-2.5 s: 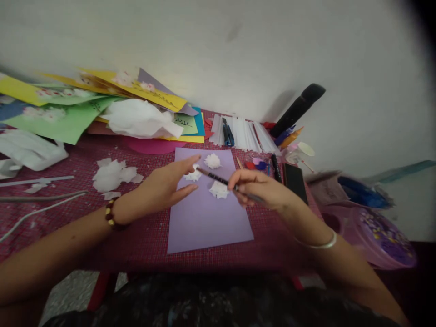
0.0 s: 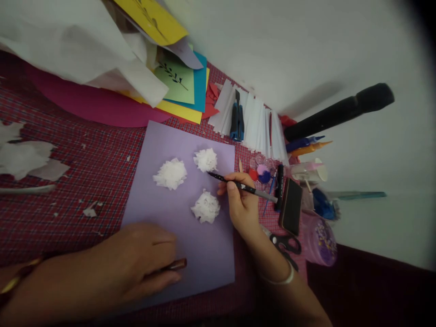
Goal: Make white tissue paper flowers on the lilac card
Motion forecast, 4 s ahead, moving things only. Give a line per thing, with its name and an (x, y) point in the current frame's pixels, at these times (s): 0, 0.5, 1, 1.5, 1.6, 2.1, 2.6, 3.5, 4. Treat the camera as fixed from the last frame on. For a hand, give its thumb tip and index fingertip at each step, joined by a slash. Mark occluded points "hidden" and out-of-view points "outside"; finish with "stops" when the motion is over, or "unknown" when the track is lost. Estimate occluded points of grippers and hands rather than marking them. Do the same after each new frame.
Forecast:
black brush pen with grey end: (242, 186) (244, 188) (248, 199) (229, 197) (231, 196) (225, 195) (223, 197) (246, 256) (233, 266)
brown pen cap: (178, 275) (176, 266) (176, 265) (179, 264) (179, 264) (180, 264) (182, 264) (173, 269) (165, 191)
right hand: (230, 182)/(227, 180) (230, 185)/(227, 183) (228, 196)/(224, 198) (218, 199)/(211, 188) (220, 195)/(214, 186) (218, 197)/(214, 191) (213, 199)/(211, 192) (232, 255)/(224, 241) (223, 262)/(215, 252)

